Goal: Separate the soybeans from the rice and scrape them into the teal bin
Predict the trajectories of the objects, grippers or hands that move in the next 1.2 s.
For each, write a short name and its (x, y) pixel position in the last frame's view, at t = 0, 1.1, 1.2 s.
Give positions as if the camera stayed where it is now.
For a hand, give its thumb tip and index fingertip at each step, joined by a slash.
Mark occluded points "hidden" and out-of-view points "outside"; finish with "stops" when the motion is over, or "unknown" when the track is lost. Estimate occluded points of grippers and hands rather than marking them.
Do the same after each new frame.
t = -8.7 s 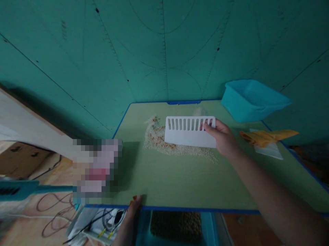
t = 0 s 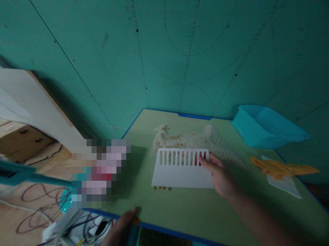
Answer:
white slotted plastic scraper: (183, 168) (178, 178) (179, 180)
small cluster of soybeans: (162, 188) (162, 207) (162, 207)
right hand: (198, 157)/(196, 157) (194, 167)/(192, 168) (194, 169)/(190, 169)

